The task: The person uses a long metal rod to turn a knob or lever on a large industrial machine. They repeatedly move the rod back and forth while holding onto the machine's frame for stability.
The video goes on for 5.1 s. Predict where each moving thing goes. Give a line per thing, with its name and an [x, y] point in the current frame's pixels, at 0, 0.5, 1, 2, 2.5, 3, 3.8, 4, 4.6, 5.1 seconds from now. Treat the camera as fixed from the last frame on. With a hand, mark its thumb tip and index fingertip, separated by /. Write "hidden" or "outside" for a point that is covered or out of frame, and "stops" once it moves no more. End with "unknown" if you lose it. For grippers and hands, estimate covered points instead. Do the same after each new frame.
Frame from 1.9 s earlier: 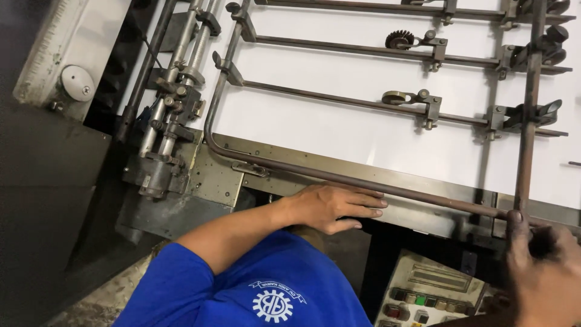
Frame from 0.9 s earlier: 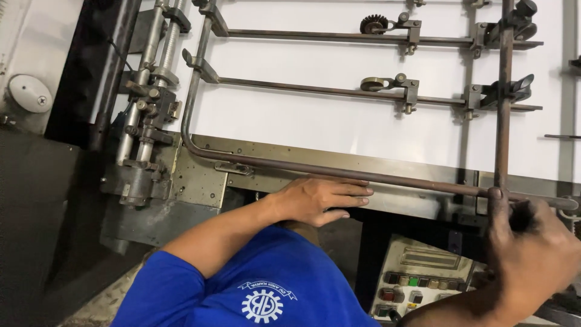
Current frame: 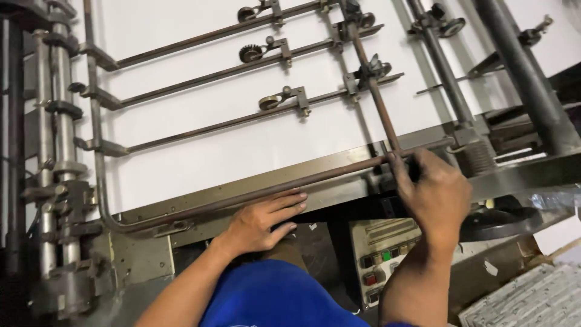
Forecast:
right hand: [394, 153]/[414, 158] [398, 157]/[418, 164] [398, 157]/[420, 169] [398, 159]/[419, 166] [399, 158]/[421, 167] [398, 157]/[418, 165] [396, 161]/[412, 168] [394, 157]/[406, 168] [395, 157]/[411, 169] [391, 154]/[407, 160]

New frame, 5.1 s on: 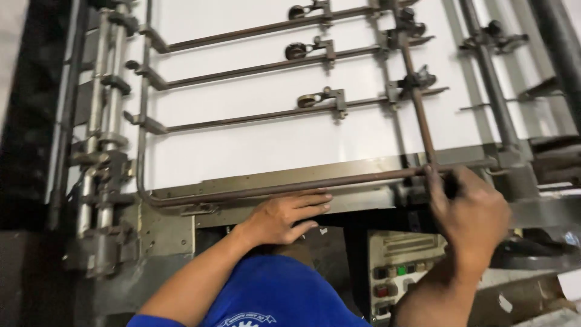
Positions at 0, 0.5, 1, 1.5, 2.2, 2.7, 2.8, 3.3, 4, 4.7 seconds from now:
left hand: [314, 227]/[328, 210] [320, 227]/[334, 210] [321, 227]/[335, 209] [320, 227]/[335, 209] [314, 224]/[329, 210] [291, 209]/[302, 194] [296, 211]/[308, 197] [323, 224]/[339, 208] [318, 226]/[332, 210] [317, 226]/[332, 210]
right hand: [432, 169]/[448, 178] [438, 171]/[456, 179] [438, 173]/[458, 185] [438, 173]/[455, 181] [439, 181]/[449, 180] [433, 182]/[441, 183] [439, 183]/[446, 184] [450, 178]/[457, 183] [434, 173]/[446, 175] [430, 170]/[449, 174]

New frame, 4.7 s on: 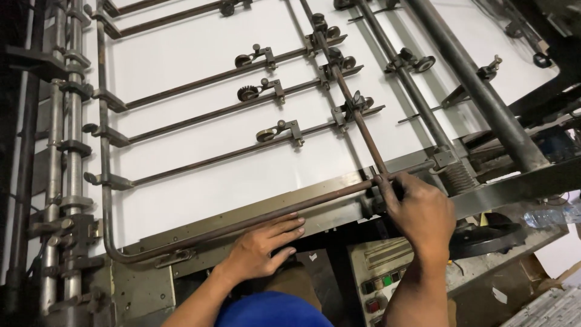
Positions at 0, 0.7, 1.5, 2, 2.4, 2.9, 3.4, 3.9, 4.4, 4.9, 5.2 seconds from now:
left hand: [292, 252]/[302, 233] [288, 253]/[298, 231] [281, 252]/[291, 234] [276, 256]/[285, 236] [275, 257]/[284, 237] [278, 252]/[286, 230] [293, 249]/[303, 230] [294, 249]/[304, 232] [293, 250]/[303, 231] [293, 247]/[304, 229] [295, 245]/[306, 225]

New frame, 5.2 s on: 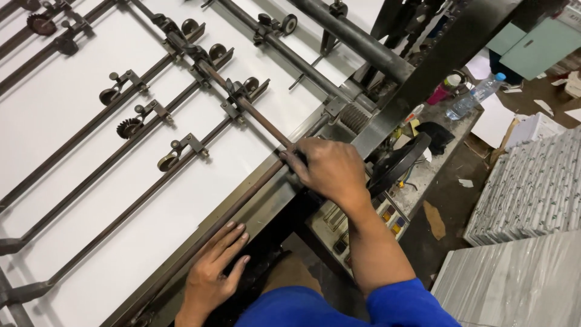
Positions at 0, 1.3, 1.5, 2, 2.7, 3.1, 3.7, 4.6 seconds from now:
left hand: [248, 257]/[247, 234] [243, 251]/[244, 231] [244, 252]/[243, 231] [245, 260]/[243, 239] [242, 265]/[240, 242] [238, 267]/[236, 247] [238, 266]/[235, 246] [233, 268]/[230, 245]
right hand: [287, 155]/[299, 153] [282, 152]/[298, 152] [280, 155]/[293, 153] [280, 156]/[297, 154] [284, 157]/[301, 150] [284, 157]/[304, 149] [306, 141]/[307, 143] [292, 156]/[305, 149]

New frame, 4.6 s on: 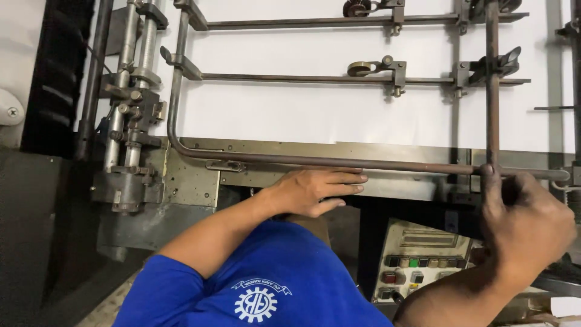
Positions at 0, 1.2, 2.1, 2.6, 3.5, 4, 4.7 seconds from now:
left hand: [341, 205]/[362, 190] [346, 207]/[366, 192] [357, 208]/[378, 195] [351, 208]/[373, 194] [345, 207]/[363, 193] [346, 209]/[367, 196] [354, 209]/[375, 197]
right hand: [494, 186]/[511, 192] [499, 174]/[516, 187] [511, 182]/[526, 196] [503, 182]/[523, 190] [492, 177]/[503, 191] [496, 173]/[519, 188] [510, 182]/[523, 202]

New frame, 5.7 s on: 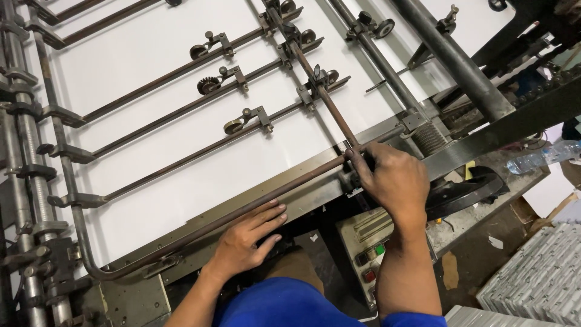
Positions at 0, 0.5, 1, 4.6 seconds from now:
left hand: [278, 238]/[286, 218] [275, 239]/[281, 219] [269, 243]/[275, 224] [261, 243]/[265, 223]

